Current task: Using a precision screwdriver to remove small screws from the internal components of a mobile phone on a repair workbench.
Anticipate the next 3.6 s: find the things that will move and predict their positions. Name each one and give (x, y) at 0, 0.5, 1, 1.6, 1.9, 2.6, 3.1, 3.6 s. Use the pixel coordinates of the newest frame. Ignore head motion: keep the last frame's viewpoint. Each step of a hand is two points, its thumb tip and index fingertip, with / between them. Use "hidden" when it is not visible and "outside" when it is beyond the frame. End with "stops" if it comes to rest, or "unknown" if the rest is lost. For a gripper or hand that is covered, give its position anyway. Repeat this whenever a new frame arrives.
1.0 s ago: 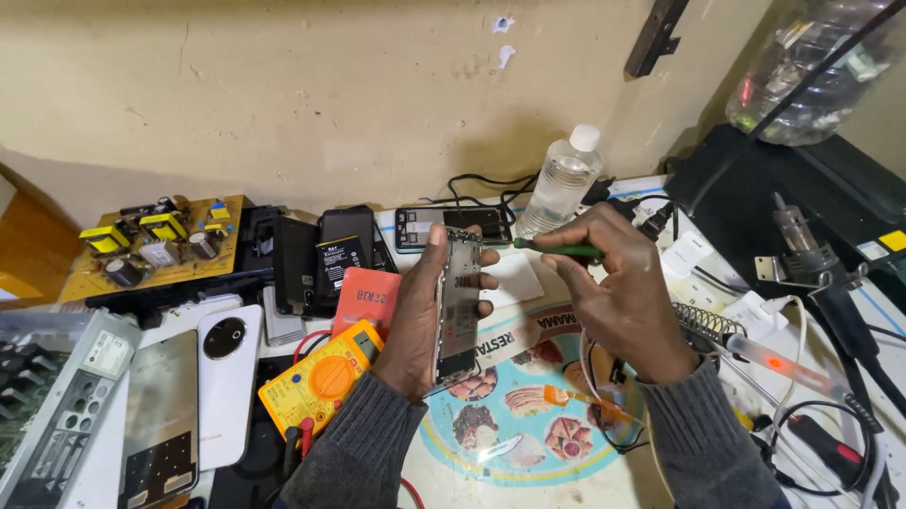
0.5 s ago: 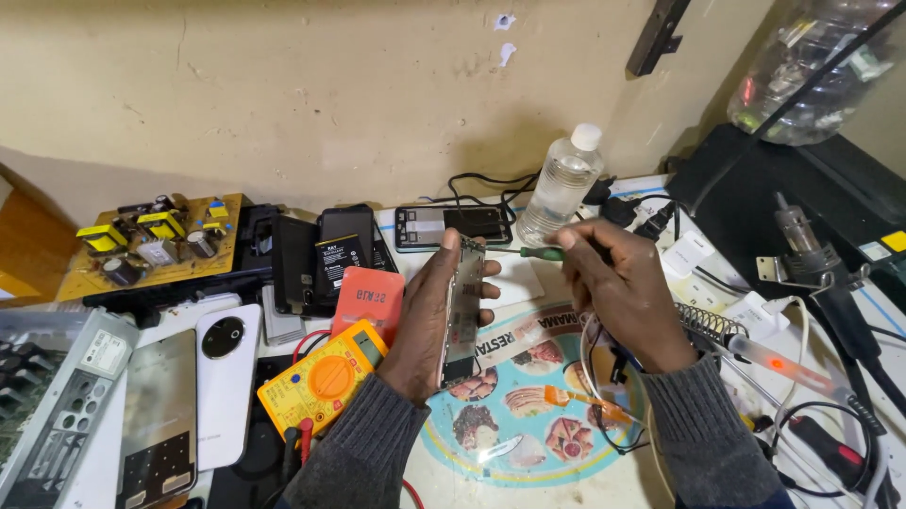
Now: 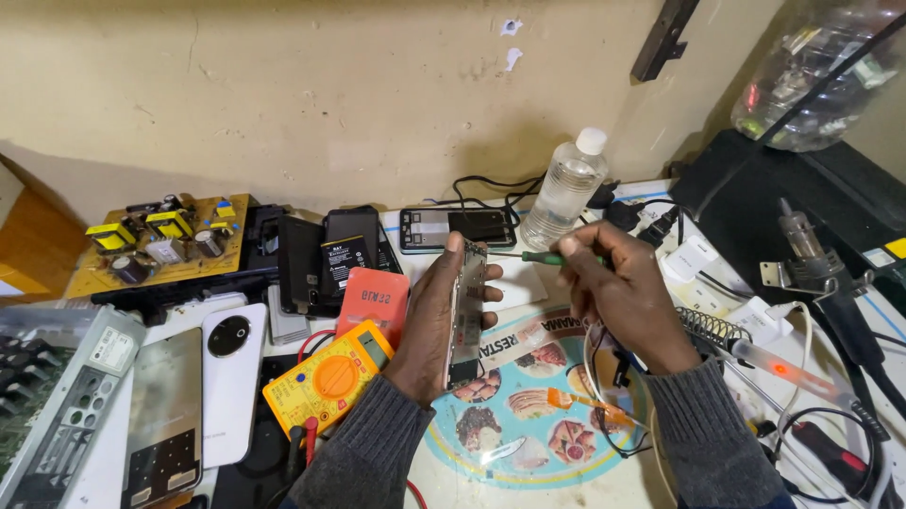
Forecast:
disassembled phone frame: (467, 314) (469, 316) (461, 311) (464, 311) (466, 312) (477, 324) (478, 344) (480, 348)
green precision screwdriver: (549, 257) (553, 259) (561, 253) (554, 254) (556, 253) (580, 227) (563, 255) (543, 256)
left hand: (456, 244)/(484, 253) (455, 247)/(484, 253) (433, 236)/(477, 248) (429, 237)/(486, 245) (440, 243)/(486, 254) (470, 243)/(509, 271) (509, 251)/(526, 279) (517, 251)/(529, 295)
right hand: (567, 247)/(555, 252) (570, 246)/(562, 251) (562, 262)/(561, 244) (558, 250)/(552, 247) (558, 250)/(554, 247) (553, 248)/(553, 261) (529, 276)/(536, 278) (520, 291)/(521, 274)

